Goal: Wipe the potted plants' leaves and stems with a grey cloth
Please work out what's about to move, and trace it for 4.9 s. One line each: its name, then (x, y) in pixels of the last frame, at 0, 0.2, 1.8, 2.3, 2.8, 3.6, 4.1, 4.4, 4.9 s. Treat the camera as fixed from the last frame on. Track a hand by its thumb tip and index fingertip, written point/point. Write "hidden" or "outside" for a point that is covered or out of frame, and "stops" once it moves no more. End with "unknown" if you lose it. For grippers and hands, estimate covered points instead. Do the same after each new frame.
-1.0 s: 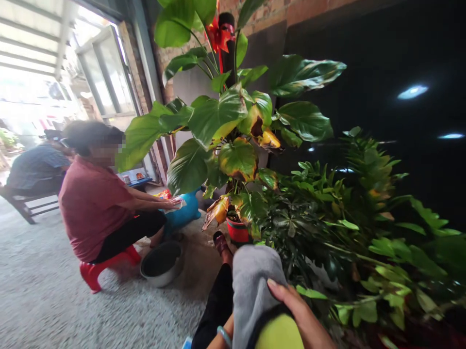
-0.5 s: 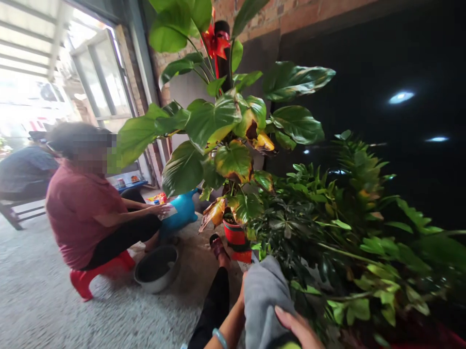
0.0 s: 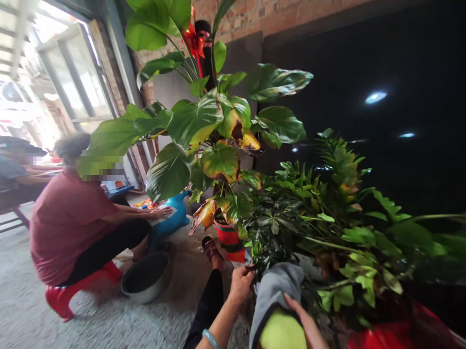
grey and yellow-green cloth: (278, 308) (292, 289) (249, 266) (258, 266) (306, 261) (275, 309) (271, 287) (272, 288) (269, 293)
right hand: (286, 292)/(278, 285) (303, 266)/(296, 265) (250, 261)/(248, 249) (259, 259)/(255, 248) (311, 250)/(303, 247) (281, 286)/(275, 281) unknown

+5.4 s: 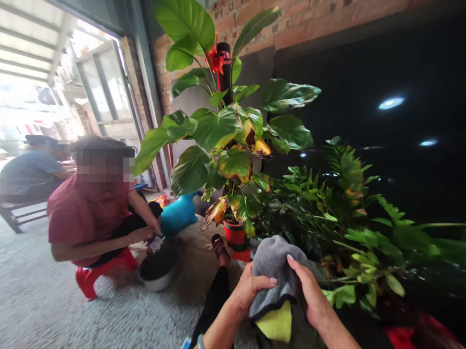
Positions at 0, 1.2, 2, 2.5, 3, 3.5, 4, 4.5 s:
grey and yellow-green cloth: (275, 284) (262, 268) (253, 224) (270, 256) (276, 269) (267, 260) (269, 264) (274, 273)
left hand: (276, 283)/(279, 268) (259, 262)/(261, 257) (249, 211)/(248, 212) (266, 241)/(267, 237) (271, 255)/(271, 247) (270, 250)/(267, 244) (274, 256)/(270, 249) (277, 267)/(272, 259)
right hand: (287, 256)/(278, 259) (301, 233)/(305, 233) (291, 246)/(289, 249) (305, 255)/(304, 255) unknown

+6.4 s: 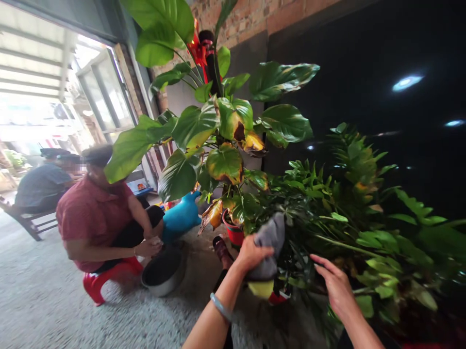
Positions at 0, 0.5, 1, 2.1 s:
grey and yellow-green cloth: (266, 252) (260, 240) (261, 228) (284, 289)
left hand: (272, 250)/(267, 245) (264, 240)/(259, 235) (264, 230)/(261, 225) (273, 265)/(285, 267)
right hand: (315, 265)/(311, 258) (314, 267)/(310, 260) (312, 265)/(308, 260) (281, 289)/(291, 273)

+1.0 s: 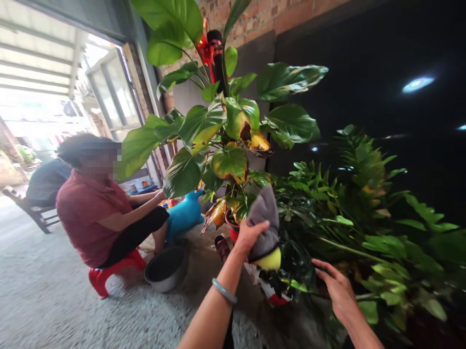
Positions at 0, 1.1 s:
grey and yellow-green cloth: (264, 228) (286, 290)
left hand: (268, 230)/(264, 225) (276, 265)/(288, 268)
right hand: (315, 268)/(311, 263) (283, 290)/(293, 274)

